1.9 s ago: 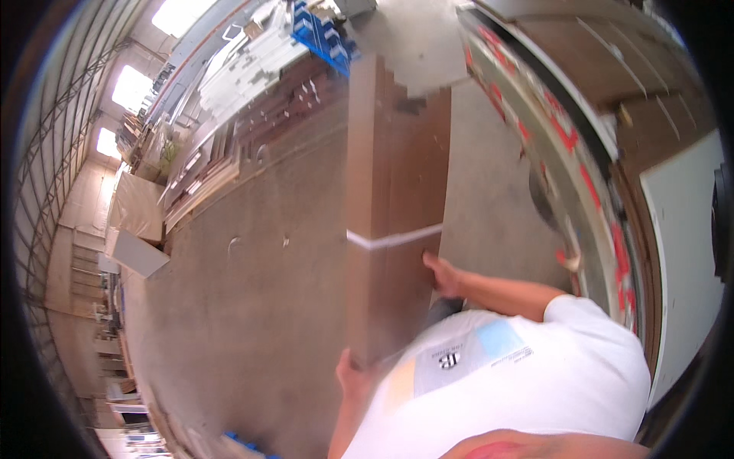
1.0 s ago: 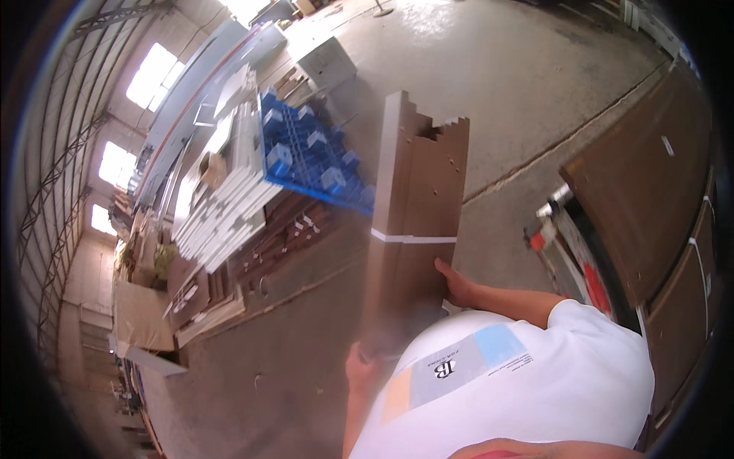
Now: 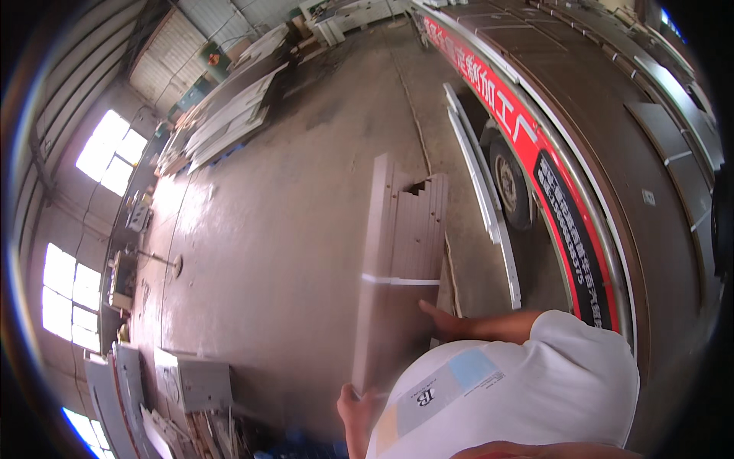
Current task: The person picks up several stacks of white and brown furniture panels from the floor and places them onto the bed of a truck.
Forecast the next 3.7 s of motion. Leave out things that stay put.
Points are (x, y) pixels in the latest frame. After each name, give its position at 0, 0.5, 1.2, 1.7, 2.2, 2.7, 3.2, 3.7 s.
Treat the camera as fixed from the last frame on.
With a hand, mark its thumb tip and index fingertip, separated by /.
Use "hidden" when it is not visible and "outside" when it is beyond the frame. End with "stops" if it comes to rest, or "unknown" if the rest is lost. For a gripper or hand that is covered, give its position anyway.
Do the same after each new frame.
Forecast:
strapped bundle of narrow brown panels: (399, 275) (392, 167) (406, 77) (411, 43) (428, 14) (440, 3) outside outside
left hand: (372, 390)/(358, 393) (320, 223)/(311, 221) (351, 89)/(346, 92) (374, 35)/(375, 33) outside outside outside outside
right hand: (421, 305)/(407, 312) (386, 188)/(382, 195) (388, 87)/(393, 91) (401, 47)/(409, 51) (421, 19)/(427, 23) (429, 5)/(425, 13) outside outside

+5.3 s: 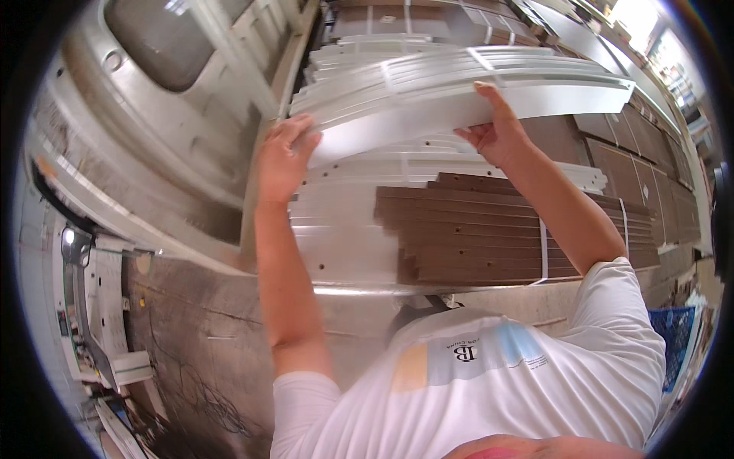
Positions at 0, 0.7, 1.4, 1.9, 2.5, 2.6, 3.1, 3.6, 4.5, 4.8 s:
strapped bundle of narrow brown panels: (510, 232) (510, 232) (541, 238) (517, 233) (492, 218) (456, 212) (458, 213) (466, 211) (482, 212) (484, 212)
strapped bundle of narrow white panels: (442, 98) (445, 121) (438, 124) (438, 124) (438, 124) (438, 124) (438, 124) (426, 123) (441, 114) (454, 113)
left hand: (315, 140)/(307, 123) (312, 151)/(299, 127) (399, 247)/(359, 218) (348, 175)/(358, 181) (253, 153)/(256, 157) (228, 133)/(221, 133) (421, 223)/(411, 205) (325, 95)/(304, 78) (360, 93)/(345, 79) (445, 93)/(418, 87)
right hand: (476, 87)/(468, 97) (588, 170)/(592, 139) (648, 238)/(653, 230) (656, 250)/(648, 242) (649, 234)/(645, 228) (641, 224)/(633, 215) (628, 226)/(624, 216) stops

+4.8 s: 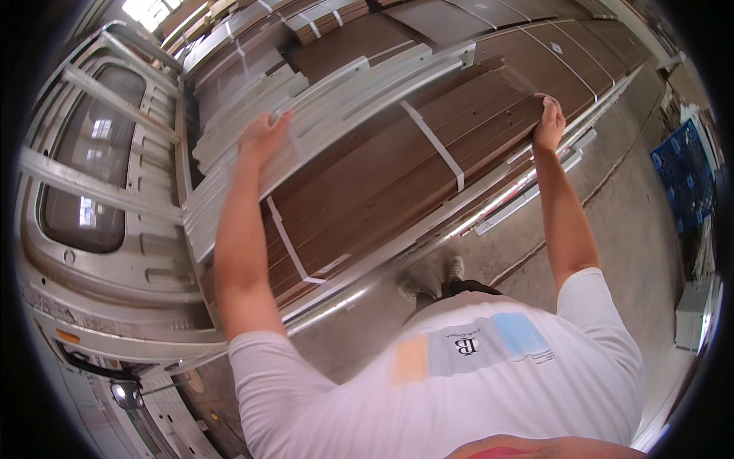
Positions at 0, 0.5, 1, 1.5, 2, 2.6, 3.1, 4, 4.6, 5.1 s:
strapped bundle of narrow brown panels: (373, 189) (398, 161) (398, 161) (398, 161) hidden hidden hidden hidden hidden hidden
strapped bundle of narrow white panels: (315, 120) (346, 111) (346, 111) (346, 111) hidden hidden hidden hidden hidden hidden
left hand: (287, 116)/(271, 124) (365, 176)/(339, 142) (485, 256)/(488, 247) (524, 241)/(518, 242) (622, 182)/(616, 183) (614, 160)/(609, 159) (645, 122)/(642, 123) (635, 111)/(632, 112) (627, 75)/(626, 78) (621, 32)/(618, 32)
right hand: (550, 99)/(538, 95) (561, 109)/(543, 98) (578, 272)/(572, 272) (599, 280)/(594, 281) (622, 283)/(617, 286) (669, 213)/(668, 215) (667, 179)/(665, 180) (641, 87)/(641, 88) (609, 51)/(610, 53) (599, 26)/(598, 28)

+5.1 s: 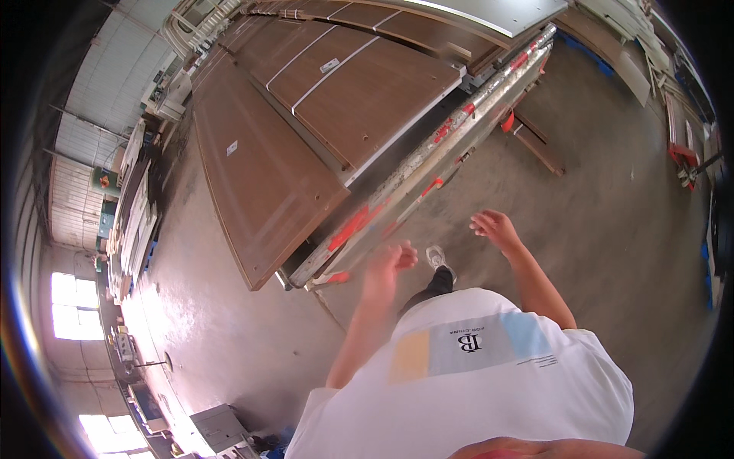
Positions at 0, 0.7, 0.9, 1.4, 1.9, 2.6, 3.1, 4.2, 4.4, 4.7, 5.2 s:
wide brown panel pack with two white straps: (342, 86) (342, 86) (345, 87) (333, 121) (263, 182) stops
long brown panel with label: hidden hidden hidden (356, 40) (356, 40) (334, 77) (342, 83) (492, 59) (503, 42) (511, 28) outside
left hand: (394, 247)/(408, 243) (362, 155)/(378, 160) (360, 154)/(371, 161) (344, 223)/(360, 217) (259, 298)/(279, 299) (380, 242)/(394, 248) (392, 246)/(403, 249) (488, 132)/(483, 102) (510, 108)/(506, 85) (517, 80)/(522, 82) (513, 143)/(516, 140)
right hand: (480, 217)/(474, 218) (459, 80)/(455, 97) (450, 75)/(452, 92) (448, 114)/(446, 126) (356, 201)/(370, 221) (385, 146)/(395, 168) (413, 164)/(422, 185) (666, 241)/(659, 215) (653, 234)/(645, 218) (615, 150)/(608, 148) (554, 45)/(550, 54)

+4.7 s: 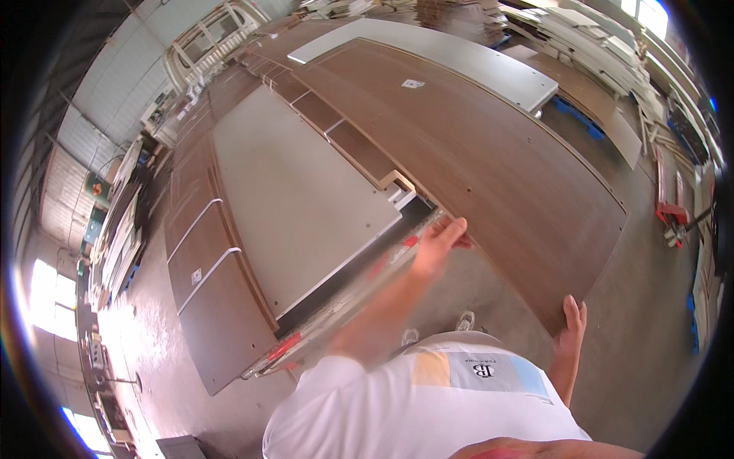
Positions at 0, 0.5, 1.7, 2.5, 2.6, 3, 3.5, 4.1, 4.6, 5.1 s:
wide brown panel pack with two white straps: (212, 287) (212, 287) (234, 278) (300, 205) (301, 202) (289, 200) stops
long brown panel with label: (470, 149) (455, 83) (421, 82) stops
long brown panel with label: (177, 276) (177, 276) (177, 276) (177, 276) (177, 276) (177, 276) (171, 271) (163, 291) (202, 265) (205, 260)
left hand: (463, 222)/(471, 221) (445, 294)/(451, 287) (270, 368)/(277, 363) (331, 295)/(347, 300) (326, 295)/(343, 298) (316, 301)/(329, 299) (263, 335)/(282, 335) (264, 333)/(274, 332) (204, 332)/(206, 341) (196, 334)/(200, 339)
right hand: (570, 299)/(565, 290) (528, 158)/(523, 166) (327, 300)/(328, 303) (400, 229)/(402, 231) (394, 229)/(395, 233) (383, 222)/(391, 231) (377, 223)/(382, 238) (379, 220)/(384, 230) (383, 221)/(388, 229) (376, 221)/(381, 228)

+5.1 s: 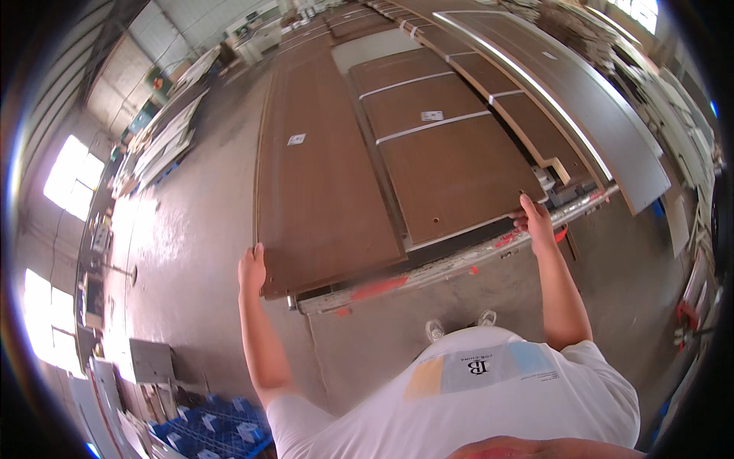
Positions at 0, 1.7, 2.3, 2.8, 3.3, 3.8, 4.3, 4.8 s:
wide brown panel pack with two white straps: (438, 138) (457, 81) hidden hidden hidden hidden hidden hidden
strapped bundle of long thin brown strips: (570, 263) (570, 263) (570, 263) (570, 263) (570, 263) (545, 224) (571, 190) (588, 139)
left hand: (257, 245)/(254, 252) (559, 294)/(555, 295) (624, 246)/(621, 248) (620, 227)/(617, 230) (584, 249)/(582, 254) (570, 255)/(564, 257) (606, 230)/(601, 232) (629, 187)/(622, 193)
right hand: (523, 194)/(517, 203) (602, 384)/(600, 383) (648, 311)/(649, 312) (662, 220)/(661, 222) (640, 213)/(638, 210) (640, 199)/(637, 197) (623, 208)/(619, 206) (628, 186)/(625, 191)

